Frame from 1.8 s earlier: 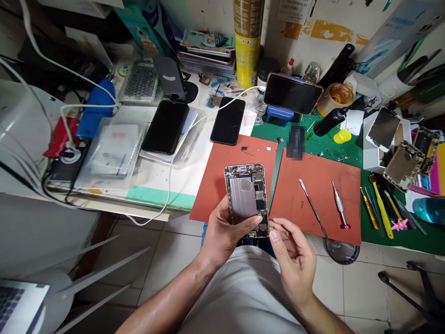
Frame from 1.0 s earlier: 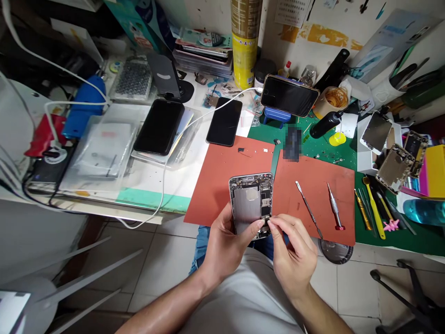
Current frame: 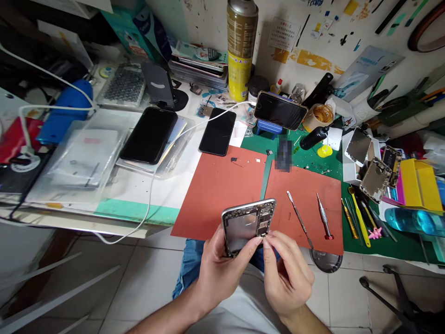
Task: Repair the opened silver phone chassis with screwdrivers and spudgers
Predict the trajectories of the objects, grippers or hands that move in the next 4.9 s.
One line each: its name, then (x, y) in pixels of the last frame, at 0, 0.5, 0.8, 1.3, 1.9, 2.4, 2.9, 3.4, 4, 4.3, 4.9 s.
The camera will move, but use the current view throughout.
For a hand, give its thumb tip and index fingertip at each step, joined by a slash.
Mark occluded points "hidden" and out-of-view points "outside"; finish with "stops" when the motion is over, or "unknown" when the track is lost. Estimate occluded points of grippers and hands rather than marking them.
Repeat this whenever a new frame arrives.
opened silver phone chassis: (248, 227) (249, 224) (249, 220) (260, 219) (272, 221) (277, 225) (280, 224) (280, 221) (276, 225) (263, 218) (251, 217)
left hand: (255, 239)/(248, 224) (256, 237)/(248, 222) (261, 232)/(252, 220) (263, 235)/(258, 226) (263, 238)/(264, 239) (268, 241)/(273, 223) (267, 243)/(273, 228) (264, 243)/(272, 219) (266, 240)/(272, 234) (264, 233)/(261, 228) (267, 231)/(258, 220)
right hand: (268, 246)/(266, 240) (267, 234)/(267, 235) (270, 237)/(267, 234) (280, 241)/(270, 237) (287, 244)/(272, 238) (282, 239)/(282, 236) (281, 238)/(284, 235) (279, 239)/(283, 233) (278, 240)/(280, 238) (276, 236)/(276, 233) (272, 233)/(270, 233)

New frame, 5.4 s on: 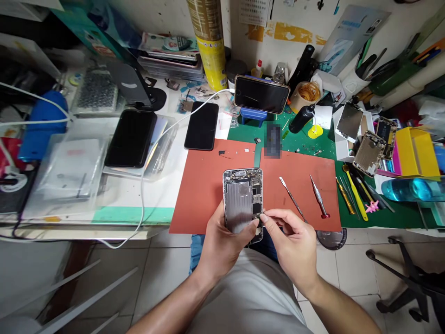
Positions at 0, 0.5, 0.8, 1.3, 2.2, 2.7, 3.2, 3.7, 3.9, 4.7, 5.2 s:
left hand: (261, 218)/(251, 206) (259, 216)/(249, 206) (258, 215)/(249, 205) (256, 214)/(252, 204) (259, 214)/(256, 209) (263, 216)/(259, 216) (262, 214)/(260, 214) (261, 215)/(258, 215) (262, 214)/(258, 212) (255, 211)/(242, 206) (258, 208)/(256, 208)
right hand: (264, 216)/(264, 217) (263, 216)/(263, 217) (263, 216)/(263, 219) (264, 214)/(265, 215) (267, 216)/(268, 216) (266, 215)/(268, 217) (266, 215)/(268, 217) (267, 215)/(268, 219) (267, 215)/(268, 220) (267, 208)/(267, 214) (262, 213)/(264, 217)

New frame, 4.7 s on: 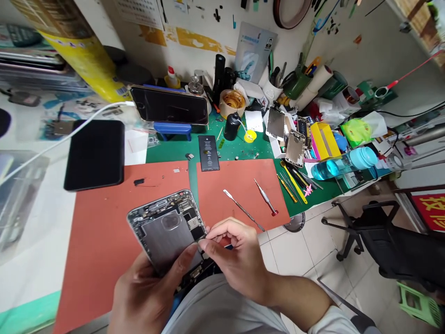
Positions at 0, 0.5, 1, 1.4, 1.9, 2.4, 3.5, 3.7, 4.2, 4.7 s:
opened silver phone chassis: (173, 241) (182, 241) (186, 260) (188, 264) (189, 271) (190, 275) (189, 231) (185, 231) stops
silver screwdriver with red cap: (265, 197) (265, 197) (265, 197) (265, 197) (265, 197) (265, 197) (265, 197) (265, 197) (262, 192) (277, 200)
left hand: (194, 245)/(184, 241) (192, 245)/(196, 241) (193, 249)/(202, 234) (197, 251)/(204, 243) (165, 240)/(184, 233) (166, 237)/(177, 247) (143, 250)/(150, 229) (165, 245)/(172, 220) (145, 254)/(162, 233) (142, 251)/(150, 243)
right hand: (202, 241)/(206, 245) (200, 247)/(206, 249) (189, 239)/(194, 240) (190, 243)/(188, 238) (194, 252)/(193, 240) (197, 256)/(197, 243) (184, 212)/(193, 210) (191, 212)/(193, 213) (250, 203)/(245, 202) (278, 197)/(278, 201)

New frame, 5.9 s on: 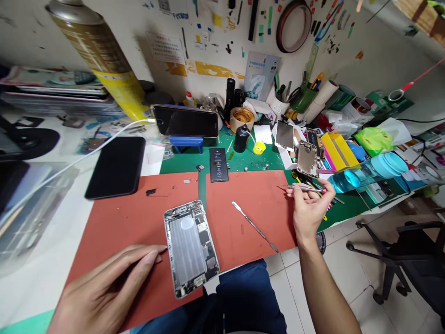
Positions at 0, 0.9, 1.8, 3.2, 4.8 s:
opened silver phone chassis: (191, 247) (191, 247) (191, 247) (191, 247) (192, 256)
silver screwdriver with red cap: (305, 188) (211, 229) (211, 232) (250, 273) hidden
left hand: (156, 262)/(163, 256) (164, 257)/(165, 258) (160, 259)/(165, 261) (155, 255)/(178, 223) (171, 249)/(178, 221)
right hand: (297, 186)/(319, 182) (193, 241)/(213, 225) (194, 245)/(211, 227) (241, 277)/(259, 248) unknown

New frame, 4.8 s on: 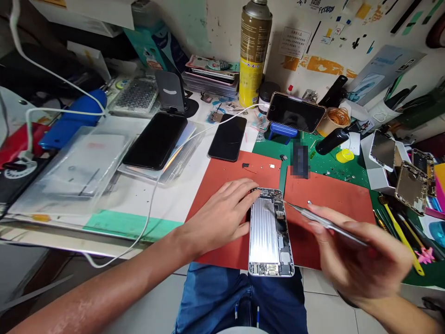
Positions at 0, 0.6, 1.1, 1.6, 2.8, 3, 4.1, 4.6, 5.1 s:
silver screwdriver with red cap: hidden (280, 220) (280, 221) (279, 220) (267, 221) (267, 220) (266, 223) stops
left hand: (251, 216)/(263, 195) (255, 214)/(264, 195) (254, 216)/(263, 196) (255, 215)/(263, 195) (255, 212)/(261, 194) (255, 213)/(261, 194) (256, 215)/(260, 194) (255, 219)/(258, 196) (258, 223)/(257, 200)

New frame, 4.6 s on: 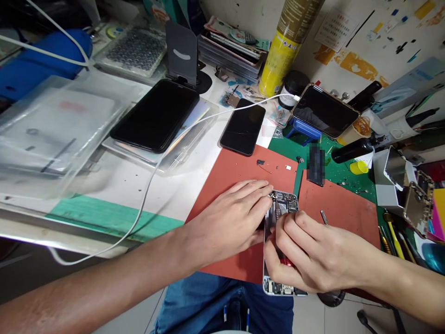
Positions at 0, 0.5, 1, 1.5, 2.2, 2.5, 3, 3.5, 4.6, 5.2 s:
right hand: (276, 251)/(271, 243) (280, 249)/(275, 244) (283, 247)/(277, 243) (279, 243)/(274, 245) (277, 250)/(272, 238) (278, 247)/(273, 238) (275, 244)/(270, 236) (275, 257)/(270, 239) (277, 262)/(272, 239) (277, 265)/(270, 243)

